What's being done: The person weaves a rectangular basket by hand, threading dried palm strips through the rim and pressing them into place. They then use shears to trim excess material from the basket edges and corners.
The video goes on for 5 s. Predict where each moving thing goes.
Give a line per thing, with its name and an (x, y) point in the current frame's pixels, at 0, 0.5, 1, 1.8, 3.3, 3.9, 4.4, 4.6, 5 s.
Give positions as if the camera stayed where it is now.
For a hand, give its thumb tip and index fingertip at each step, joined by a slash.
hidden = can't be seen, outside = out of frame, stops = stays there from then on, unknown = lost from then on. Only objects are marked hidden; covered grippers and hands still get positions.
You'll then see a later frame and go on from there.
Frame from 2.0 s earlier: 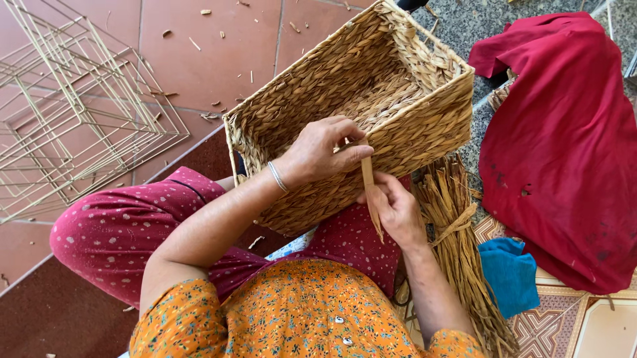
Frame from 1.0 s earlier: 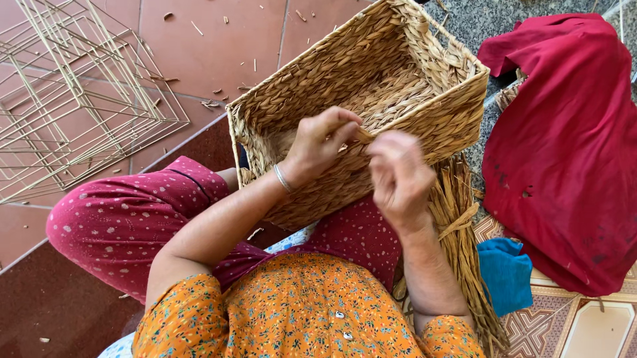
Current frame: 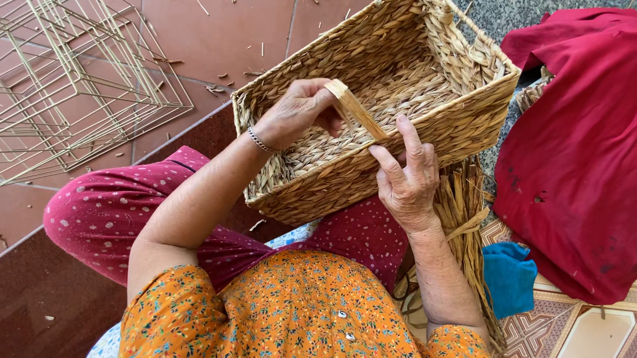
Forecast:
dried palm strip: (351, 103) (350, 118) (356, 117) (359, 116) (363, 182) (324, 105) (340, 101) (340, 98) (347, 111)
left hand: (340, 93)/(345, 107) (358, 131)/(353, 119) (363, 141)/(366, 133) (365, 142)/(375, 133) (364, 150)/(357, 144) (350, 128)/(351, 135) (331, 89)/(312, 48) (322, 96)/(331, 77) (342, 97)/(346, 107)
right hand: (388, 161)/(374, 146) (390, 155)/(380, 146) (388, 162)/(373, 148) (369, 159)/(386, 145) (358, 176)/(365, 191) (364, 159)/(366, 148) (373, 153)/(366, 142) (380, 156)/(365, 143) (380, 157)/(365, 145)

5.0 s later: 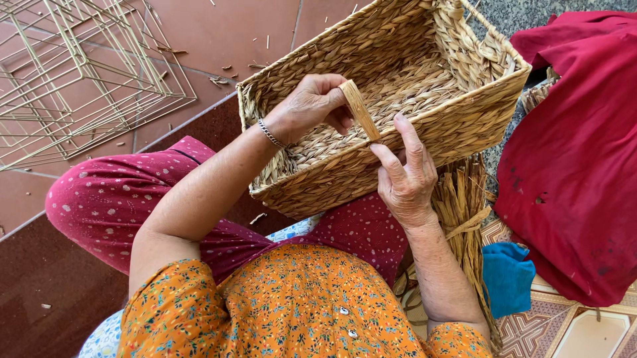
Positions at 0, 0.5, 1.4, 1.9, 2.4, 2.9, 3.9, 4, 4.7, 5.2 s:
dried palm strip: (357, 106) (355, 112) (368, 117) (358, 123) (379, 180) (371, 182) (338, 94) (345, 97) (350, 120) (354, 126)
left hand: (352, 92)/(356, 103) (354, 127)/(356, 116) (360, 144)/(370, 129) (364, 140)/(368, 130) (355, 142)/(370, 128) (360, 147)/(368, 129) (359, 122)/(362, 121) (355, 117)/(357, 110) (338, 101)/(338, 96) (358, 133)/(356, 126)
right hand: (389, 155)/(375, 143) (379, 155)/(377, 145) (371, 152)/(379, 147) (363, 150)/(374, 145) (398, 220)/(401, 219) (370, 173)/(369, 186) (371, 146)/(383, 127) (369, 146)/(380, 129) (376, 161)/(360, 147) (375, 165)/(360, 149)

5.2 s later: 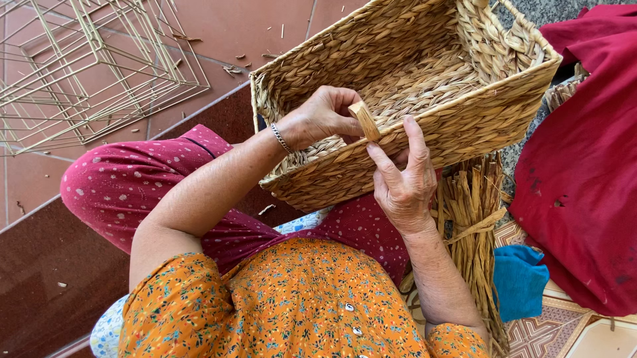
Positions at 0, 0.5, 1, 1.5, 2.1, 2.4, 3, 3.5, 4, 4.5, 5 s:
dried palm strip: (364, 119) (368, 122) (365, 128) (373, 135) (371, 171) (367, 163) (402, 153) (390, 157) (381, 153) stops
left hand: (368, 127)/(367, 120) (370, 134)/(377, 123) (357, 149)/(382, 106) (364, 147)/(382, 101) (373, 139)/(375, 122) (374, 141)/(372, 131) (387, 128)/(389, 125) (390, 139)/(391, 132) (388, 135)/(396, 128) (384, 127)/(398, 124) (392, 122)/(392, 121)
right hand: (384, 161)/(370, 143) (383, 160)/(370, 144) (375, 147)/(385, 145) (374, 155)/(379, 161) (378, 180)/(378, 175) (360, 172)/(369, 181) (411, 159)/(410, 151) (408, 150)/(415, 138) (402, 151)/(401, 132) (400, 145)/(401, 131) (391, 138)/(409, 140)

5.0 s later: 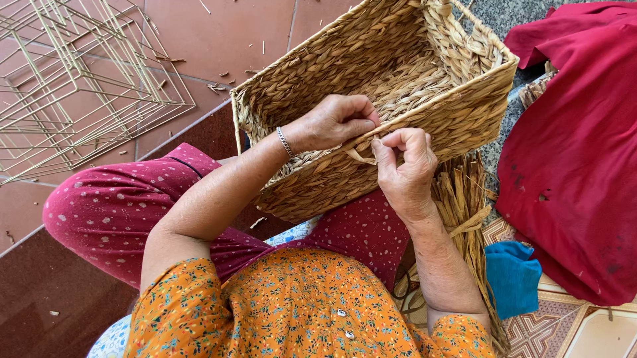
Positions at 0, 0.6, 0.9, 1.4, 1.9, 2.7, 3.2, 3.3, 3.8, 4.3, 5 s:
dried palm strip: (363, 158) (379, 121) (387, 111) (399, 107) (399, 116) (400, 124) (404, 126) (404, 126) hidden hidden hidden
left hand: (374, 125)/(375, 125) (378, 101)/(378, 107) (389, 120)/(385, 123) (392, 114)/(398, 116) (392, 116)/(396, 117) (391, 126)/(398, 123) (396, 132)/(414, 100) (394, 135)/(404, 103) (392, 134)/(392, 122) (397, 129)/(404, 113) (399, 132)/(402, 115)
right hand: (374, 141)/(391, 141) (480, 96)/(518, 61) (480, 96)/(517, 65) (467, 103)/(527, 76) (406, 126)/(500, 95) (413, 130)/(490, 96) (405, 128)/(418, 130) (406, 125)/(418, 132) (416, 121)/(437, 129) (417, 139)/(411, 126) (423, 135)/(415, 118)

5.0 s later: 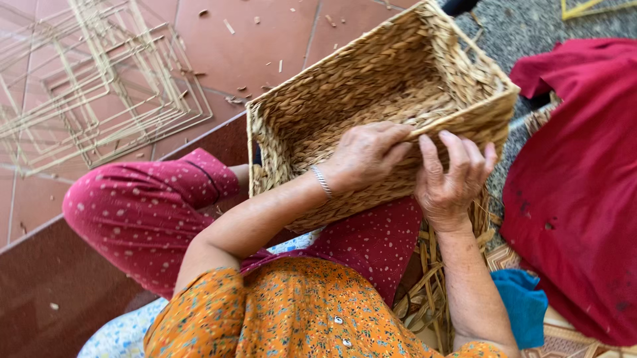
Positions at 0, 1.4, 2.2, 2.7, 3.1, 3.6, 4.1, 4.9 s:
rectangular woven basket: (380, 115) (347, 85) (310, 112) (312, 127) (310, 130) (309, 101) (319, 140) (289, 144)
dark metal shears: hidden hidden hidden (439, 322) (439, 322) (439, 322) (432, 297) (418, 245)
left hand: (407, 145)/(410, 129) (249, 159)/(239, 128) (219, 135)/(221, 127) (222, 145)/(226, 142) (235, 139)/(237, 135) (237, 134)/(231, 123) (246, 156)/(231, 135) (385, 191)/(386, 189)
right hand: (430, 149)/(422, 133) (475, 105)/(490, 74) (406, 142)/(410, 143) (487, 199)/(486, 198) (506, 282)/(507, 284) (438, 310)/(443, 309) (411, 338)/(416, 322) (440, 238)/(402, 237)

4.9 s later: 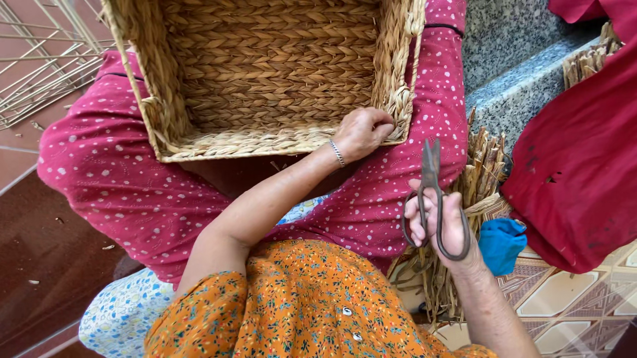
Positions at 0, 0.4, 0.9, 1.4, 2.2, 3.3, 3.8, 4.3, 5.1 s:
dark metal shears: (432, 197) (422, 181) (422, 168) (420, 163) (414, 150) (447, 144) (417, 146) (411, 140) (423, 150)
left hand: (393, 127)/(393, 123) (396, 127)/(392, 129) (399, 126)/(393, 131) (383, 119)/(382, 116) (383, 109)/(381, 118) (391, 121)/(387, 122) (386, 111)/(382, 120) (384, 109)/(379, 120) (378, 104)/(386, 92)
right hand: (462, 194)/(412, 183) (433, 168)/(403, 180) (423, 153)/(408, 171) (428, 146)/(400, 159) (408, 121)/(397, 159) (448, 121)/(421, 139) (403, 115)/(401, 155) (398, 113)/(400, 150) (411, 142)/(404, 151)

